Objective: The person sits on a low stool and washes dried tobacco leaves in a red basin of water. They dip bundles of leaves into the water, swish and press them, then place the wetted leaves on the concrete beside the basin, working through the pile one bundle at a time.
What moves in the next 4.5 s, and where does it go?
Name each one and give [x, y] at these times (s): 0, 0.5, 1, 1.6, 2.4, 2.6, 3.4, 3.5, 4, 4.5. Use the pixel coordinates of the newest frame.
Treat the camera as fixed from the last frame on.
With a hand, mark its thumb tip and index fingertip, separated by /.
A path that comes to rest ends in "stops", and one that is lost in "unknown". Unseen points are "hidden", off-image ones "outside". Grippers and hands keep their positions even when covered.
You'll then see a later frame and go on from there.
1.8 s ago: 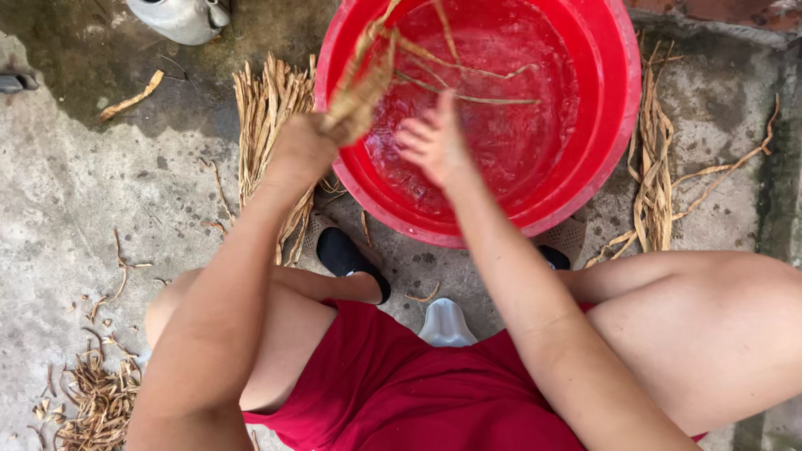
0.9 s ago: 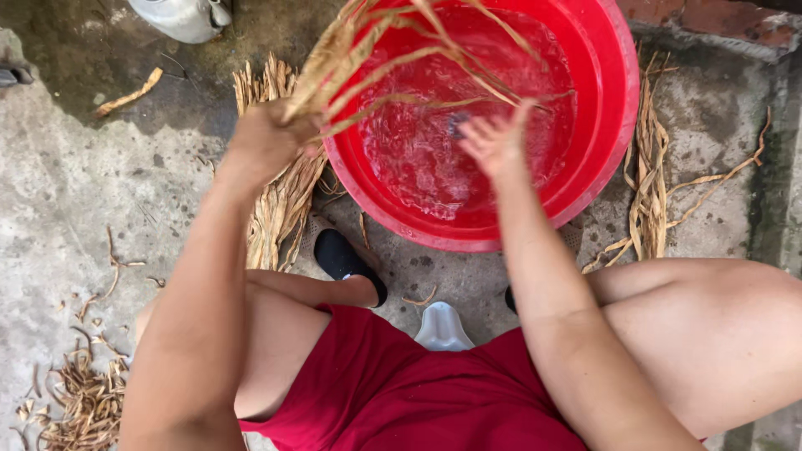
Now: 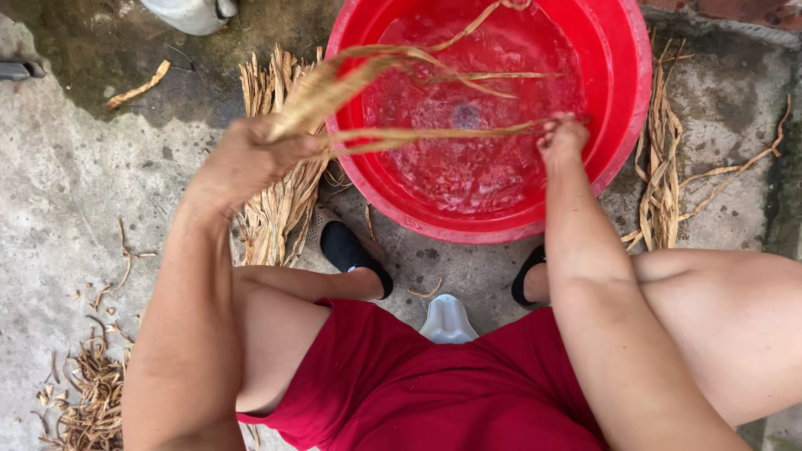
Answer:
first bundle of dried tobacco leaves: [345, 81] [398, 94] [355, 76] [399, 109] [392, 94] [401, 107] [374, 131] [361, 120] [381, 106] [402, 123]
left hand: [314, 140]/[321, 131] [391, 139]/[385, 140] [326, 128]/[325, 128] [379, 149]/[374, 157] [382, 126]/[382, 120] [387, 138]/[377, 143] [327, 155]/[326, 165] [316, 143]/[308, 151] [365, 123]/[365, 126] [373, 148]/[372, 146]
right hand: [564, 94]/[559, 98] [404, 112]/[386, 134] [563, 117]/[542, 119] [455, 98]/[443, 106] [400, 107]/[389, 119] [406, 106]/[400, 108] [586, 106]/[575, 102] [571, 102]/[556, 102] [417, 99]/[404, 116] [455, 93]/[446, 97]

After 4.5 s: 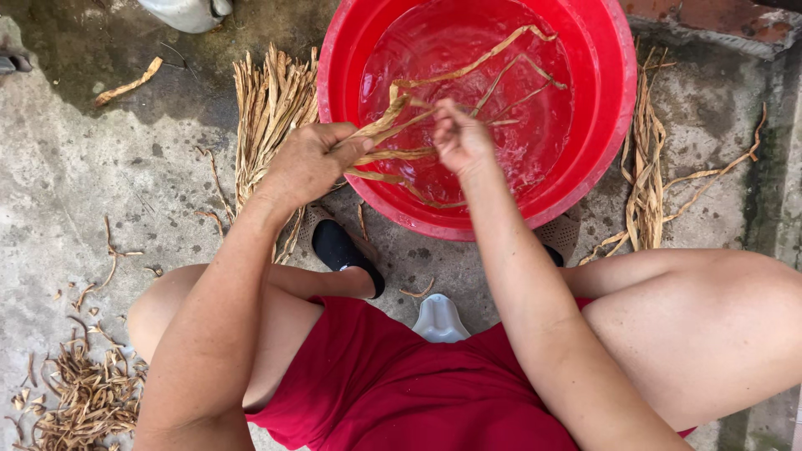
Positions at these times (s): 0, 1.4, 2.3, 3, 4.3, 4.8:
first bundle of dried tobacco leaves: [395, 123] [410, 137] [402, 145] [311, 96] [444, 105] [442, 86]
left hand: [367, 145]/[365, 144] [352, 177]/[354, 155] [332, 187]/[336, 172] [232, 111]/[239, 118] [463, 156]/[457, 174] [442, 138]/[439, 73]
right hand: [448, 95]/[439, 99] [507, 99]/[492, 105] [431, 112]/[420, 127] [500, 88]/[484, 96] [489, 133]/[487, 137] [466, 137]/[466, 144]

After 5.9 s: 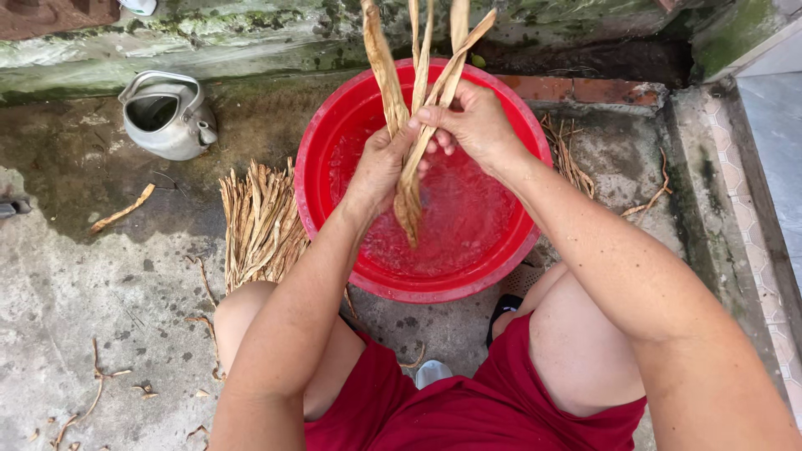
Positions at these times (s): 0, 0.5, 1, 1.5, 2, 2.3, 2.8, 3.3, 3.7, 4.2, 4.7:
first bundle of dried tobacco leaves: [414, 119] [411, 130] [385, 135] [407, 126] [413, 124] [421, 129] [418, 137] [417, 134] [417, 143] [424, 141] [430, 155]
left hand: [413, 116]/[431, 131] [425, 138]/[426, 147] [393, 123]/[403, 145] [413, 124]/[413, 144] [422, 127]/[425, 148] [419, 137]/[435, 159] [406, 128]/[426, 126] [419, 131]/[434, 137] [400, 127]/[425, 154] [419, 134]/[445, 161] [431, 147]/[461, 162]
right hand: [420, 109]/[422, 106] [465, 41]/[457, 60] [502, 16]/[482, 39] [406, 104]/[405, 102] [423, 81]/[423, 92] [444, 62]/[445, 63] [424, 80]/[420, 70] [441, 55]/[429, 86] [413, 107]/[412, 104] [422, 85]/[412, 90] [399, 119]/[400, 115]

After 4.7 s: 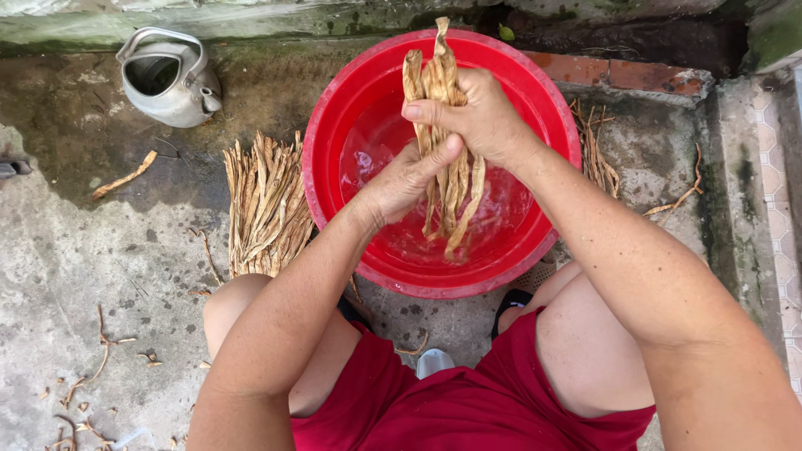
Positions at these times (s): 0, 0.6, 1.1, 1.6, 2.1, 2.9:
first bundle of dried tobacco leaves: [446, 144] [449, 134] [439, 146] [442, 141] [422, 159] [436, 117]
left hand: [449, 138]/[479, 152] [469, 154]/[473, 163] [460, 158]/[471, 151] [459, 153]/[466, 148] [450, 170]/[445, 161] [339, 136]/[324, 79]
right hand: [415, 103]/[417, 98] [477, 17]/[459, 28] [484, 39]/[471, 27] [465, 109]/[479, 96] [474, 128]/[430, 82] [520, 166]/[519, 146]

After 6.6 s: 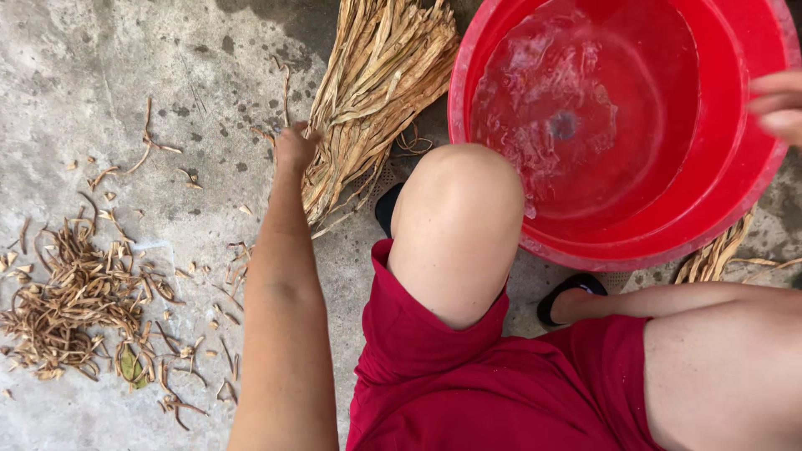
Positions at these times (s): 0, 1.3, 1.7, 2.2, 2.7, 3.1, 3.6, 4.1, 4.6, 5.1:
second bundle of dried tobacco leaves: hidden outside outside [598, 58] [527, 58] [521, 87] [539, 55] [511, 96] [528, 77] [560, 80]
left hand: [332, 125]/[307, 111] [326, 20]/[314, 3] [597, 46]/[622, 2] [572, 70]/[590, 26] [539, 99]/[539, 76] [502, 135]/[491, 126] [574, 79]/[551, 102] [515, 159]/[497, 172] [523, 141]/[517, 139] [516, 130]/[497, 140]

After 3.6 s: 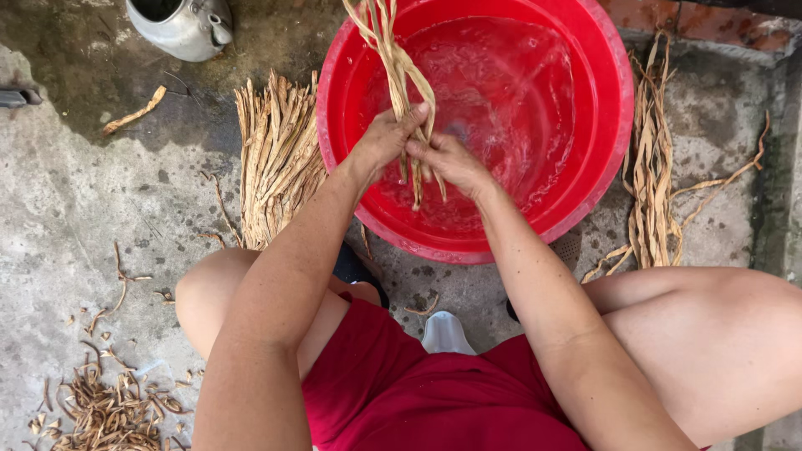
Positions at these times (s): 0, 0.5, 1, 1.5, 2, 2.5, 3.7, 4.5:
second bundle of dried tobacco leaves: [403, 88] [418, 123] [421, 103] [441, 97] [394, 100] [433, 122] [446, 158] [428, 115]
left hand: [435, 97]/[435, 120] [444, 174]/[436, 191] [440, 157]/[438, 156] [417, 154]/[409, 167] [368, 147]/[368, 158] [407, 184]/[411, 199] [391, 205]/[386, 211] [371, 183]/[361, 181]
right hand: [401, 138]/[396, 149] [448, 173]/[456, 172] [435, 165]/[431, 170] [455, 108]/[449, 116] [533, 130]/[523, 145] [426, 130]/[418, 129] [451, 133]/[445, 136] [401, 124]/[391, 145]

